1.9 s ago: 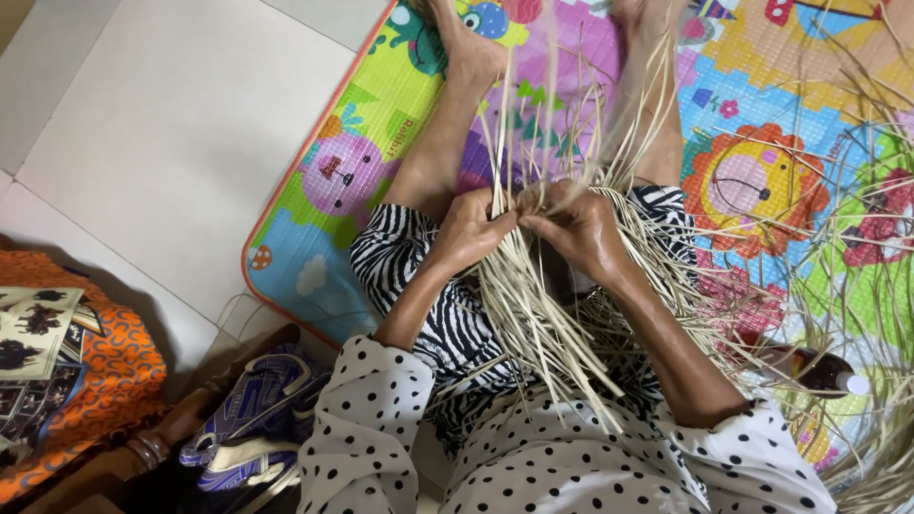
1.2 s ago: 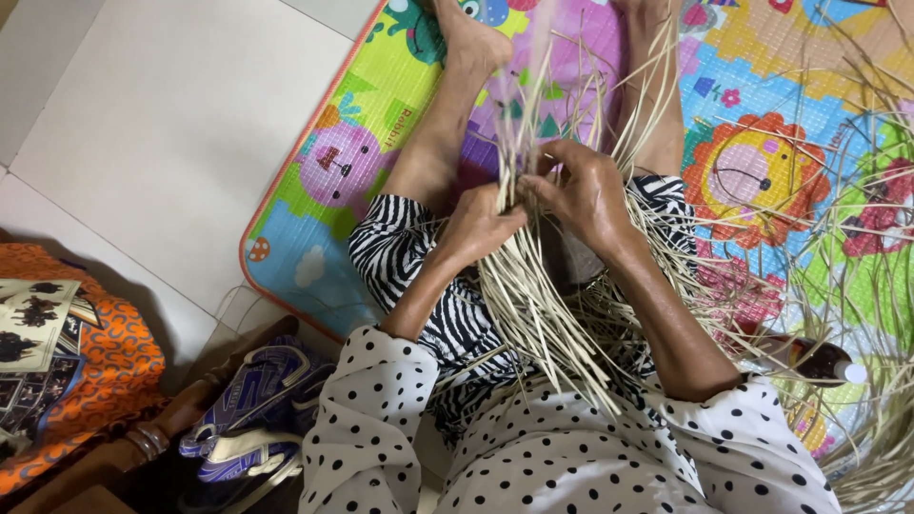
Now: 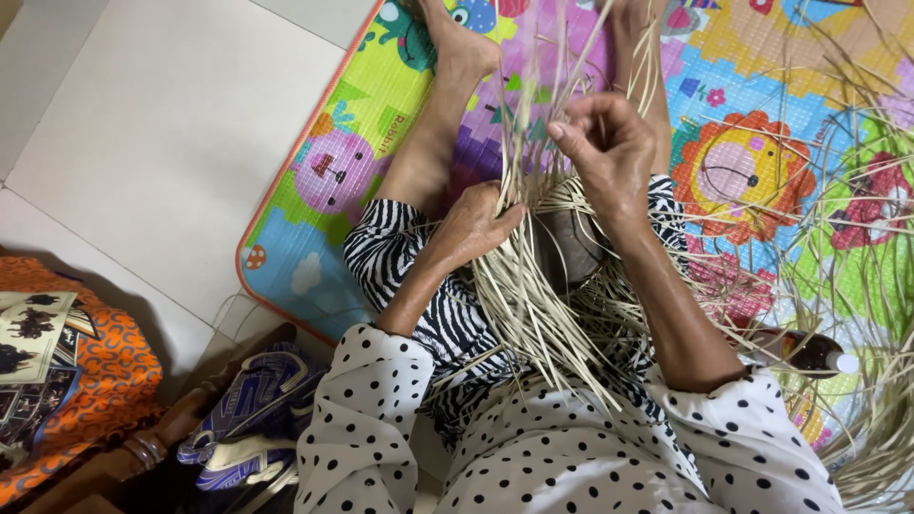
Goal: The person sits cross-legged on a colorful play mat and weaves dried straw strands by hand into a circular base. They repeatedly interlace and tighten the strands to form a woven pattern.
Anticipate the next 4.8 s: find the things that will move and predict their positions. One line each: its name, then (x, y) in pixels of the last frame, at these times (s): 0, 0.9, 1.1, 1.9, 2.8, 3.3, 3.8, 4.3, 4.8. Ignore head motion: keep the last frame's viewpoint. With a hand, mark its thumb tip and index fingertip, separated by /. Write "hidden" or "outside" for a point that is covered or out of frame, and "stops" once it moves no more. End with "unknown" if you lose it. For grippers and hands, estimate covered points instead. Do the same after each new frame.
left hand: (524, 208)/(506, 217) (491, 210)/(489, 197) (486, 207)/(489, 192) (481, 216)/(490, 203) (483, 215)/(485, 207) (488, 219)/(489, 201) (489, 220)/(483, 225) (516, 210)/(499, 231) (493, 210)/(480, 184)
right hand: (548, 126)/(562, 124) (519, 243)/(512, 232) (513, 253)/(508, 244) (487, 221)/(481, 205) (484, 218)/(492, 216) (483, 193)/(485, 178) (502, 225)/(500, 223) (503, 209)/(508, 207) (573, 264)/(552, 249)

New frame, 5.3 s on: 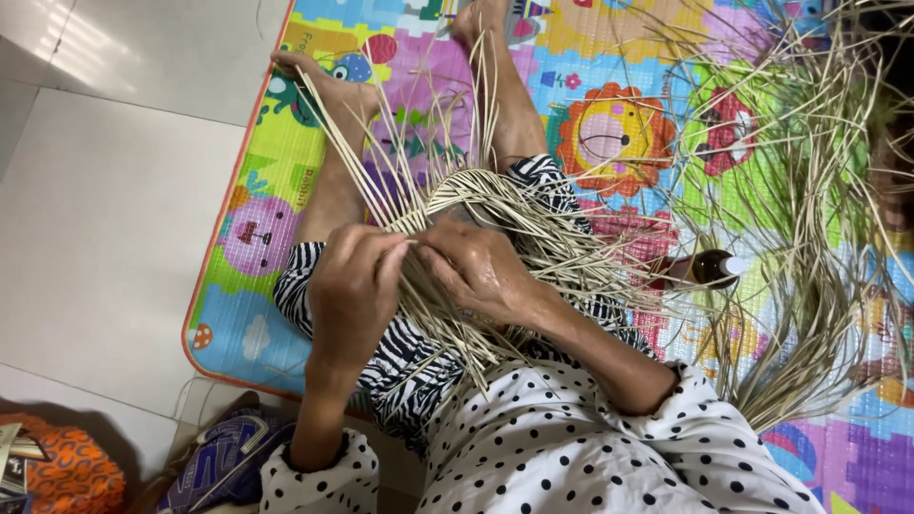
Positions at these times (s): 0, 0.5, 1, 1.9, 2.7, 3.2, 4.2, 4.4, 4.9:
long dried straw strand: (411, 241) (445, 213) (455, 221) hidden (466, 175) (312, 262) (489, 232) (453, 267) (486, 259)
left hand: (396, 250)/(399, 247) (336, 277)/(339, 272) (277, 294)/(267, 283) (253, 261)/(239, 248) (356, 237)/(362, 250) unknown
right hand: (420, 257)/(407, 236) (543, 169)/(531, 171) (641, 147)/(642, 139) (601, 72)/(595, 71) (577, 136)/(573, 141) (624, 125)/(624, 124) (551, 126)/(546, 128) (560, 119)/(552, 147) (491, 180)/(473, 179)

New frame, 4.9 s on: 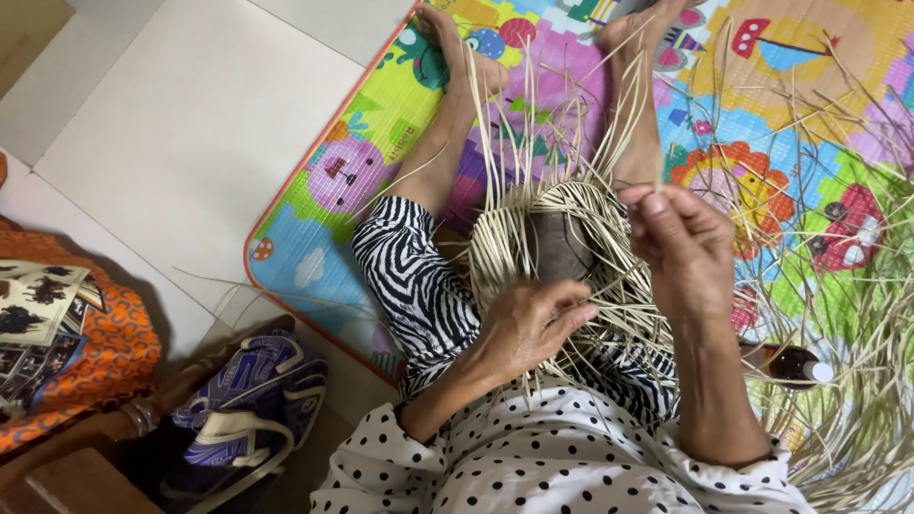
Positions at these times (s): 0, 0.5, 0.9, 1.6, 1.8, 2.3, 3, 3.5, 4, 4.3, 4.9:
partly woven straw basket: (554, 251) (554, 251) (554, 251) (554, 251) (554, 251) (554, 251) (554, 251) (554, 251) (554, 251) (556, 271) (555, 261)
long dried straw strand: (611, 271) (557, 223) (548, 231) (511, 212) (497, 227) (505, 223) (437, 236) (481, 231) (508, 227) (540, 217) (530, 216)
left hand: (580, 307)/(582, 300) (554, 227)/(549, 222) (532, 236)/(534, 238) (464, 229)/(468, 226) (477, 237)/(484, 236) (486, 235)/(485, 236) (330, 255)/(340, 255) (446, 250)/(446, 240) (494, 231)/(490, 223) (488, 230)/(488, 225) (495, 226)/(491, 221)
right hand: (657, 196)/(635, 188) (564, 230)/(562, 226) (572, 223)/(575, 219) (594, 184)/(585, 179) (514, 228)/(513, 225) (524, 228)/(521, 222) (519, 223)/(518, 215) (525, 229)/(527, 224) (524, 230)/(528, 226) (687, 180)/(676, 187) (523, 275)/(518, 259)

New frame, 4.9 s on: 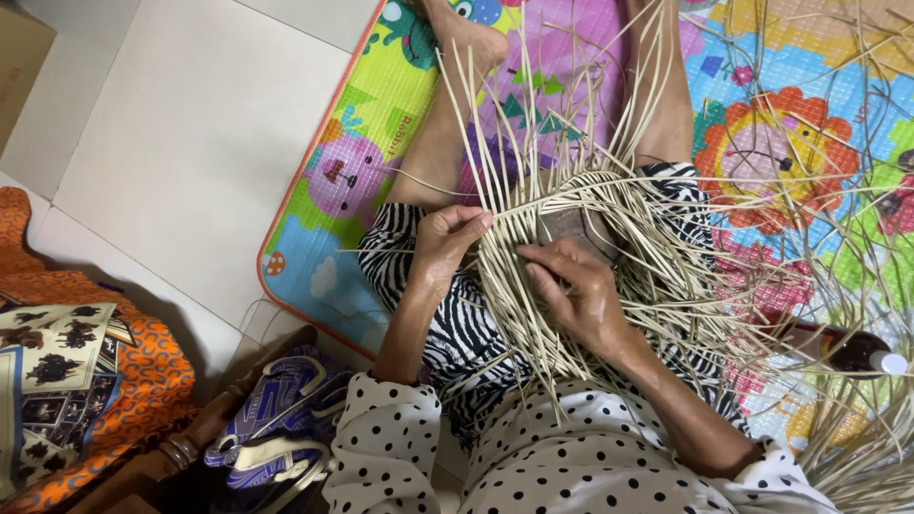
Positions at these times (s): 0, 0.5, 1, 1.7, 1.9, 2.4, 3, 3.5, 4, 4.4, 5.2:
left hand: (498, 216)/(494, 210) (504, 216)/(500, 209) (505, 216)/(499, 205) (497, 220)/(496, 214) (497, 223)/(499, 211) (492, 214)/(498, 204) (497, 219)/(495, 213) (500, 217)/(496, 218) (505, 211)/(502, 217) (504, 215)/(501, 221) (514, 210)/(497, 230)
right hand: (532, 270)/(525, 254) (530, 267)/(526, 240) (541, 271)/(527, 257) (500, 212)/(495, 209) (498, 223)/(497, 207) (502, 249)/(495, 230) (495, 222)/(501, 205) (500, 207)/(499, 204) (504, 218)/(513, 209) (517, 210)/(513, 204) (507, 284)/(530, 274)

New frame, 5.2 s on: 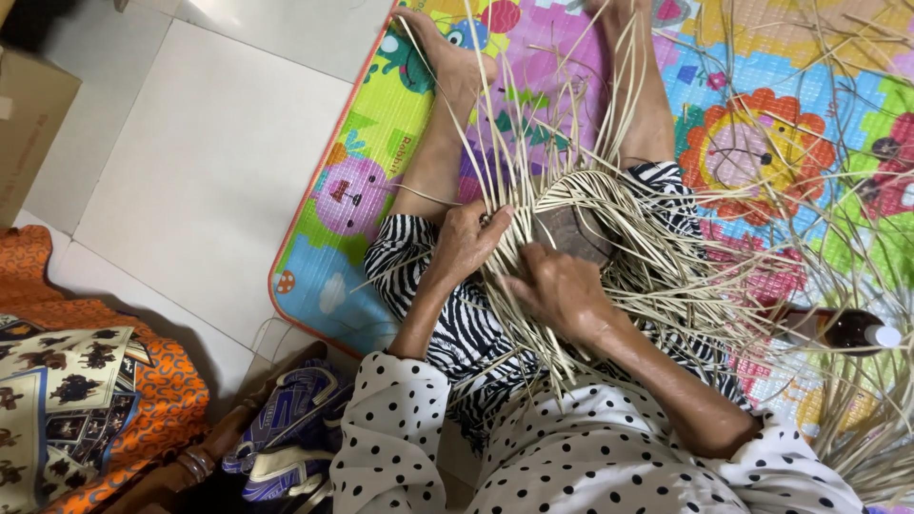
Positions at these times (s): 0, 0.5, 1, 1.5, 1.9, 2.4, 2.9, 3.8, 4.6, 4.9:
partly woven straw basket: (568, 244) (571, 250) (566, 249) (568, 257) (568, 264) (567, 265) (560, 262) (575, 258) (560, 256) (563, 256)
left hand: (506, 211)/(492, 233) (500, 204)/(491, 228) (495, 203)/(486, 227) (504, 215)/(493, 237) (505, 217)/(491, 242) (528, 232)/(495, 242) (513, 243)/(510, 231) (533, 223)/(521, 231) (500, 219)/(491, 245) (504, 219)/(491, 245)
right hand: (503, 280)/(524, 271) (616, 311)/(608, 326) (652, 356)/(655, 371) (722, 285)/(716, 312) outside (688, 288)/(684, 262) (554, 241)/(543, 224) (499, 275)/(488, 276) (555, 246)/(535, 236) (553, 245)/(532, 229)

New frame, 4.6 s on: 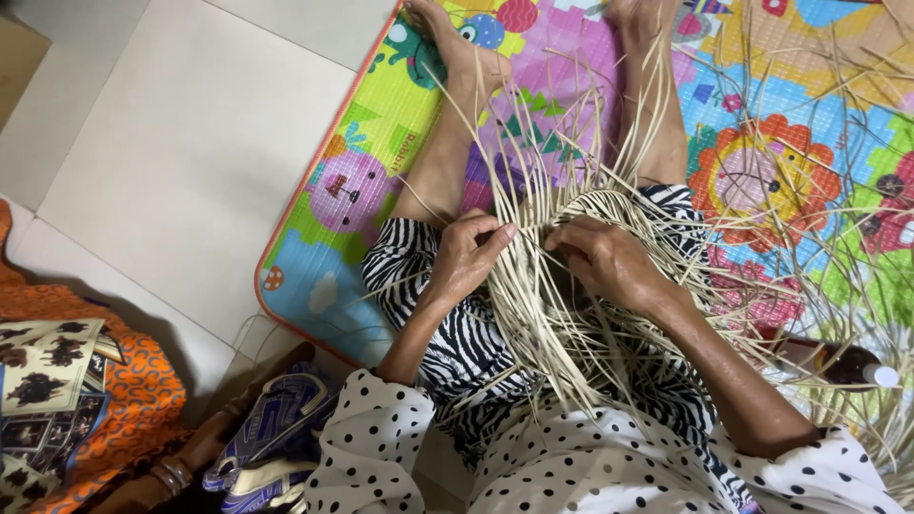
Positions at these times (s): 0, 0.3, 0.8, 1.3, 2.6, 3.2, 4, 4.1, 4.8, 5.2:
left hand: (513, 224)/(500, 250) (517, 224)/(501, 249) (523, 227)/(504, 246) (508, 230)/(507, 237) (501, 216)/(505, 207) (499, 226)/(499, 213) (498, 221)/(499, 212) (495, 220)/(499, 213) (504, 223)/(502, 215) (502, 218)/(498, 227)
right hand: (566, 255)/(547, 244) (565, 254)/(545, 237) (559, 265)/(554, 253) (436, 304)/(417, 277) (533, 230)/(532, 217) (500, 213)/(502, 198) (498, 200)/(509, 188) (499, 223)/(512, 213) (502, 175)/(507, 163) (513, 264)/(508, 257)

